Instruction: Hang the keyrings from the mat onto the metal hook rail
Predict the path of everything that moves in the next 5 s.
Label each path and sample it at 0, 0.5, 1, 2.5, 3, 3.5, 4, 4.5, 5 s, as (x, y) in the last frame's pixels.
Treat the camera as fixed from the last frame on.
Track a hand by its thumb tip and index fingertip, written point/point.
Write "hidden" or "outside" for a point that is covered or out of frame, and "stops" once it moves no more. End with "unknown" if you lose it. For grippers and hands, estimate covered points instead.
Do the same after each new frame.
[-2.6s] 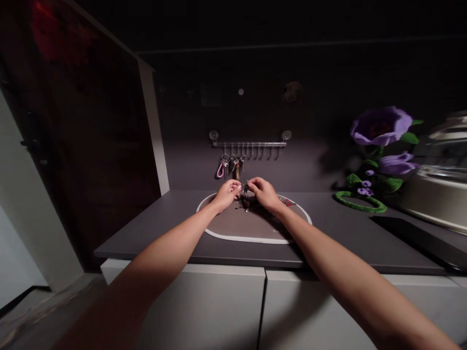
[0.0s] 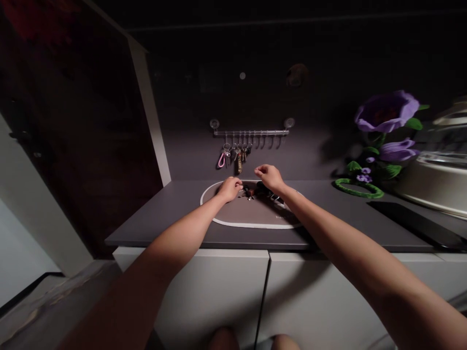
small keyring with black-headed key: (246, 190) (246, 190) (244, 189) (246, 176) (245, 174) (250, 172) (255, 171) (259, 152) (255, 148)
left hand: (241, 187)/(242, 185) (241, 190)/(241, 191) (238, 187)/(238, 191) (241, 172)/(243, 172) (235, 169)/(239, 168) (242, 177)/(245, 174) (245, 177)/(246, 178) stops
right hand: (255, 171)/(255, 173) (252, 181)/(250, 182) (250, 182)/(248, 183) (248, 177)/(247, 176) (250, 173)/(248, 175) (254, 168)/(253, 170) (257, 166)/(256, 169) (262, 144)/(262, 149) (257, 140)/(256, 143)

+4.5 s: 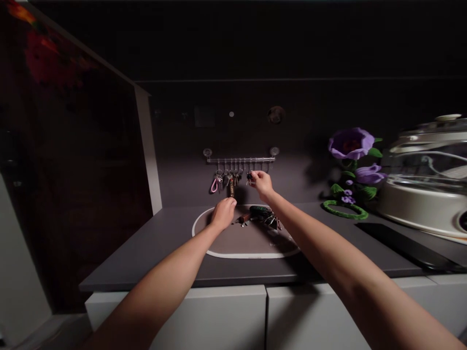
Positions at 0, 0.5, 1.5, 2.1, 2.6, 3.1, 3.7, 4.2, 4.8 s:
left hand: (234, 203)/(237, 205) (233, 202)/(236, 205) (233, 203)/(236, 207) (234, 204)/(237, 207) (234, 202)/(237, 205) (245, 205)/(246, 204) (250, 217)/(245, 219) (247, 212)/(243, 214) (244, 202)/(242, 204)
right hand: (251, 170)/(251, 175) (247, 166)/(246, 169) (248, 171)/(247, 173) (248, 173)/(247, 174) (251, 179)/(249, 181) (258, 198)/(256, 196) (261, 209)/(256, 208) stops

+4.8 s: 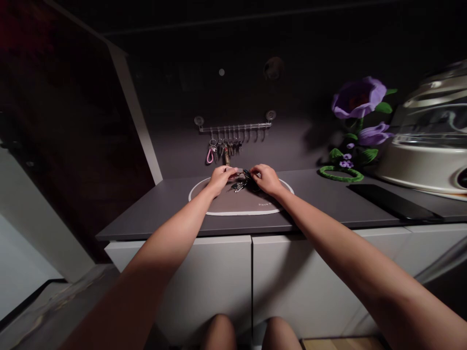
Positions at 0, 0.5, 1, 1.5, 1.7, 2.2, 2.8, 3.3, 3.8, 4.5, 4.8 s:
keyring with brown fob: (242, 177) (240, 177) (241, 175) (242, 177) (246, 177) (254, 170) (251, 165) (247, 148) (245, 147) (244, 150) (245, 152)
left hand: (237, 168)/(236, 171) (229, 159)/(230, 160) (226, 156)/(231, 156) (228, 157)/(234, 156) (224, 157)/(230, 157) (236, 169)/(234, 170) (243, 174)/(243, 174) (236, 170)/(237, 175) stops
right hand: (253, 174)/(249, 174) (250, 175)/(247, 175) (244, 174)/(243, 175) (244, 171)/(244, 175) (247, 167)/(248, 170) (258, 158)/(258, 162) (254, 147)/(254, 154) (250, 130)/(251, 139) (251, 133)/(249, 139) (248, 137)/(247, 143) (248, 143)/(248, 143)

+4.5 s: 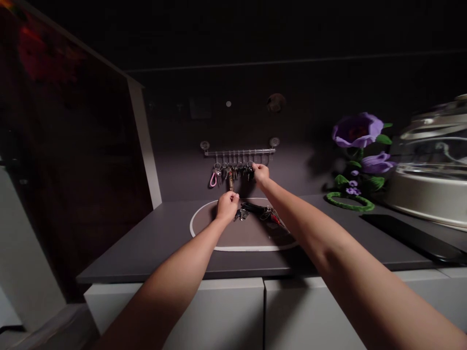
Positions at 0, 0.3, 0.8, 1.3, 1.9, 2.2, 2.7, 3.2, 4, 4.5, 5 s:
keyring with long silver keys: (242, 214) (242, 214) (242, 214) (240, 210) (239, 206) (240, 203) (242, 202) (244, 202) (248, 203) (253, 198) (258, 182)
left hand: (237, 195)/(239, 200) (238, 196)/(240, 201) (239, 206)/(241, 207) unknown
right hand: (251, 162)/(251, 167) (252, 168)/(252, 168) (254, 183)/(254, 178) (253, 202)/(249, 201) (250, 204)/(245, 203) (247, 203)/(244, 201) (244, 202)/(244, 200) (249, 197)/(247, 197) (250, 192)/(250, 194) (256, 187)/(258, 189) (260, 171)/(262, 174)

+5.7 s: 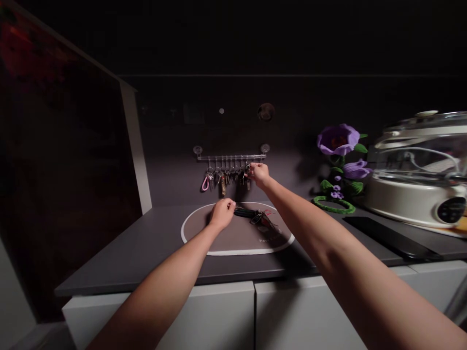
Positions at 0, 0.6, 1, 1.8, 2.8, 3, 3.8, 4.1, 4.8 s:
large key bunch with black car fob and red tag: (253, 216) (253, 216) (253, 216) (253, 216) (251, 215) (250, 213) (242, 201) stops
left hand: (234, 203)/(236, 208) (233, 203)/(235, 207) (233, 203)/(235, 208) (241, 209)/(242, 206) (243, 207)/(244, 209) (241, 201)/(241, 206) (229, 188)/(232, 193) stops

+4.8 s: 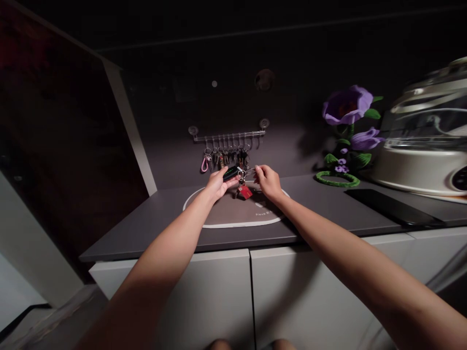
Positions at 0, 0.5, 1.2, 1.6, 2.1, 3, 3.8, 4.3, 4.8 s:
large key bunch with black car fob and red tag: (239, 179) (238, 177) (237, 180) (242, 185) (244, 188) (250, 175) (255, 156) (255, 157) (257, 159)
left hand: (227, 167)/(231, 169) (227, 167)/(232, 167) (225, 164)/(226, 169) (236, 175)/(235, 180) (247, 176)/(246, 178) (239, 168)/(240, 169) (240, 174)/(243, 180) stops
right hand: (256, 166)/(254, 173) (245, 176)/(246, 175) (246, 175)/(245, 175) (249, 171)/(249, 174) (248, 172)/(247, 174) (252, 159)/(252, 165) (258, 139)/(258, 143) (258, 143)/(257, 148) (260, 149)/(259, 149)

